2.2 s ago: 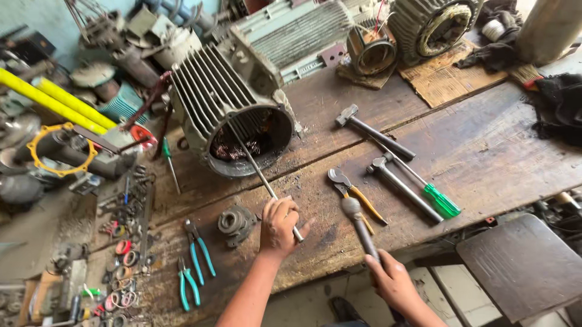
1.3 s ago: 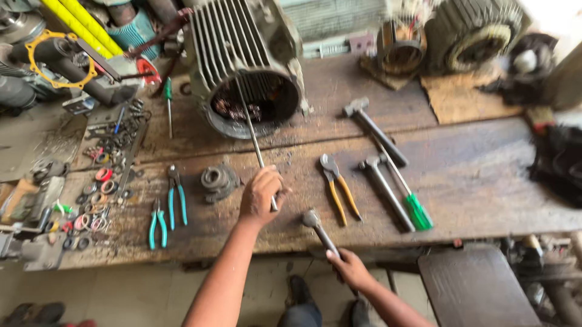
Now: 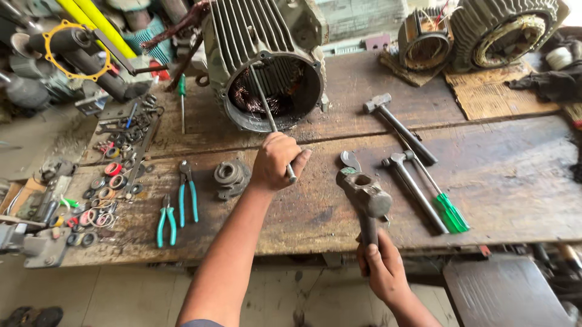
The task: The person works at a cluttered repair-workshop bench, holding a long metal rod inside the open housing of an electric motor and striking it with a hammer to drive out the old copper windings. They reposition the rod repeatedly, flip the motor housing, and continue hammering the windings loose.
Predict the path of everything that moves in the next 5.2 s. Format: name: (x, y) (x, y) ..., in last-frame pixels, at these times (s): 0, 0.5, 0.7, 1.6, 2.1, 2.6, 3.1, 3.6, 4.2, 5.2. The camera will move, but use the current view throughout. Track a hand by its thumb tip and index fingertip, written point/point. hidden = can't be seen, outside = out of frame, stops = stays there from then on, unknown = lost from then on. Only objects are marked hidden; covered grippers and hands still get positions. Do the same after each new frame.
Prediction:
long steel rod: (271, 122) (274, 122) (269, 131) (289, 125) (292, 125) (294, 126) (297, 127) (285, 121) (273, 115) (298, 108)
heavy sledge-head hammer with dark handle: (366, 213) (392, 203) (385, 182) (393, 203) (372, 163) (339, 144) (401, 173) (340, 144) (399, 159) (350, 167)
left hand: (309, 152)/(294, 161) (318, 129)/(303, 137) (311, 130)/(295, 136) (302, 115)/(290, 122) (302, 116)/(293, 119) (313, 113)/(305, 105) (312, 119)/(304, 115) (314, 119)/(309, 113) (307, 112)/(302, 114) (306, 102)/(305, 101)
right hand: (371, 243)/(360, 243) (387, 230)/(387, 212) (386, 203)/(394, 190) (371, 197)/(381, 184) (362, 165)/(372, 153) (359, 163)/(366, 145) (359, 175)/(368, 163) (365, 160)/(374, 149) (375, 180)/(376, 175) (359, 180)/(358, 164)

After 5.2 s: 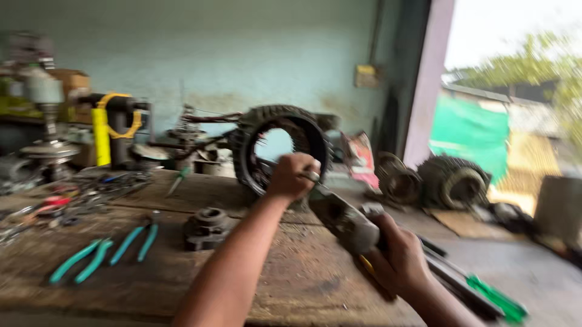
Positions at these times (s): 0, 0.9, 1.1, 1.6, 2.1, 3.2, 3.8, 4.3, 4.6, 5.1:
long steel rod: (305, 174) (315, 172) (320, 175) (319, 172) (316, 170) (322, 183) (319, 174) (327, 177) (316, 176) (314, 174)
heavy sledge-head hammer with dark handle: (359, 232) (407, 183) (365, 194) (402, 202) (454, 224) (373, 200) (491, 240) (381, 192) (363, 193) (397, 202)
left hand: (315, 167)/(313, 170) (329, 169)/(324, 164) (325, 169)/(322, 169) (324, 151)/(321, 148) (323, 165)/(319, 168) (325, 175)/(324, 175) (326, 173)/(324, 174) (328, 180)/(330, 176) (323, 178)/(321, 176) (315, 175)/(311, 174)
right hand: (371, 251)/(369, 227) (391, 198)/(399, 180) (379, 209)/(384, 191) (380, 209)/(386, 189) (383, 207)/(390, 190) (383, 220)/(391, 207) (394, 223)/(404, 205) (391, 221)/(402, 202) (374, 225)/(386, 204) (375, 237)/(390, 213)

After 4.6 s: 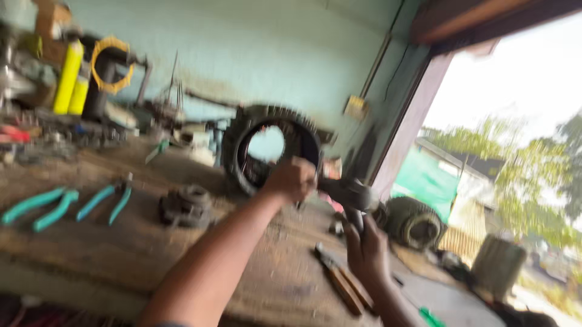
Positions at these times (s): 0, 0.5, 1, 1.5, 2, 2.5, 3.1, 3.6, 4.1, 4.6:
long steel rod: (308, 181) (308, 177) (304, 174) (302, 175) (313, 171) (308, 165) (302, 159) (307, 166) (302, 165) (301, 166)
heavy sledge-head hammer with dark handle: (351, 207) (381, 223) (372, 236) (350, 211) (470, 262) (322, 200) (367, 208) (456, 229) (369, 195) (359, 188)
left hand: (314, 185)/(313, 182) (309, 179)/(305, 177) (305, 177)/(305, 172) (307, 175)/(306, 170) (320, 174)/(318, 170) (318, 162)/(314, 163) (309, 154)/(303, 160) (311, 163)/(304, 167) (306, 164)/(304, 167) (304, 168)/(306, 168)
right hand: (354, 238)/(369, 222) (354, 250)/(372, 231) (352, 237)/(351, 222) (351, 230)/(360, 213) (373, 224)/(380, 210) (334, 221)/(343, 216) (365, 228)/(366, 221) (407, 242)/(397, 233) (364, 214)/(365, 211) (365, 214)/(369, 210)

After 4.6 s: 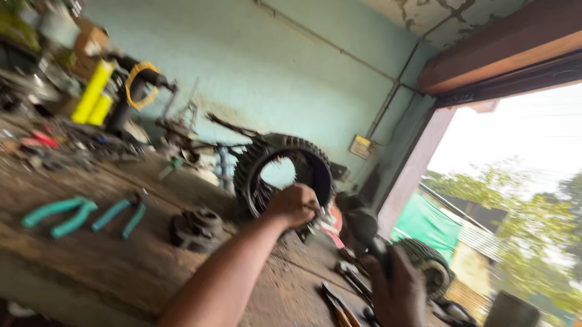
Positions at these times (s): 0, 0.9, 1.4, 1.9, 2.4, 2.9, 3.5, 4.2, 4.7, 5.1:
heavy sledge-head hammer with dark handle: (368, 236) (430, 264) (342, 270) (415, 240) (372, 257) (331, 250) (409, 285) (367, 233) (427, 281) (377, 268)
left hand: (312, 209)/(314, 208) (316, 207)/(312, 206) (309, 197)/(302, 203) (317, 203)/(311, 205) (311, 199)/(304, 201) (315, 199)/(311, 199) (305, 204)/(302, 207) (315, 199)/(313, 202) (316, 217)/(316, 214) (300, 212)/(298, 213)
right hand: (374, 266)/(377, 261) (404, 274)/(397, 272) (354, 282)/(368, 264) (393, 264)/(390, 253) (348, 273)/(351, 267) (346, 259)/(349, 250) (408, 285)/(409, 267) (374, 257)/(380, 238) (370, 263)/(373, 245) (346, 265)/(339, 239)

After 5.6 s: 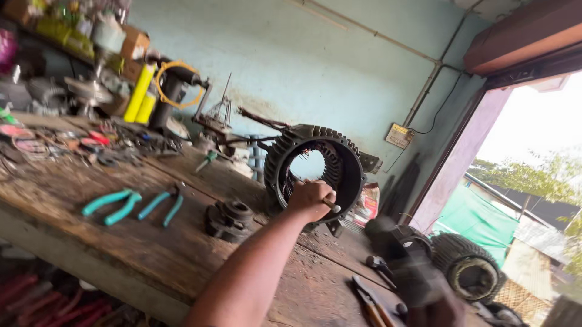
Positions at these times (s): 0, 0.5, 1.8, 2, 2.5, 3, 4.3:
long steel rod: (326, 202) (318, 204) (336, 196) (336, 196) (336, 196) (336, 196) (313, 231)
heavy sledge-head hammer with dark handle: (400, 259) (314, 315) outside outside outside outside outside
left hand: (332, 193)/(324, 199) (317, 251)/(307, 243) outside outside outside/(266, 326) outside/(324, 305) (317, 263)/(310, 262)
right hand: (409, 279)/(419, 261) (338, 292)/(340, 279) outside outside outside outside outside

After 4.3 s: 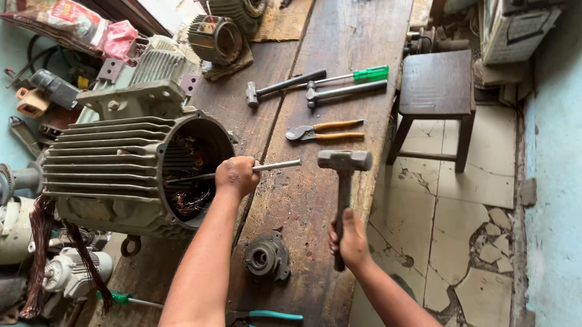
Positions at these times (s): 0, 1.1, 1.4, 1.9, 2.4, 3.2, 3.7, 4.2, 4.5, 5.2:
long steel rod: (235, 173) (228, 172) (236, 166) (234, 167) (224, 171) (213, 163) (216, 169) (213, 171) (208, 175) (210, 176)
heavy sledge-head hammer with dark handle: (344, 193) (380, 182) (374, 179) (316, 189) (353, 185) (296, 199) (342, 191) (358, 184) (336, 187) (358, 194)
left hand: (257, 164)/(253, 170) (255, 164)/(248, 167) (252, 161)/(244, 165) (247, 162)/(243, 164) (242, 161)/(237, 170) (230, 150)/(224, 157) (227, 158)/(221, 168) (227, 161)/(219, 171) (225, 163)/(218, 172) (222, 152)/(216, 151)
right hand: (348, 211)/(333, 226) (362, 210)/(340, 217) (367, 208)/(347, 216) (338, 208)/(322, 215) (367, 206)/(348, 218) (318, 221)/(309, 232) (362, 213)/(340, 221) (340, 210)/(322, 216) (326, 213)/(315, 224) (308, 215)/(301, 228)

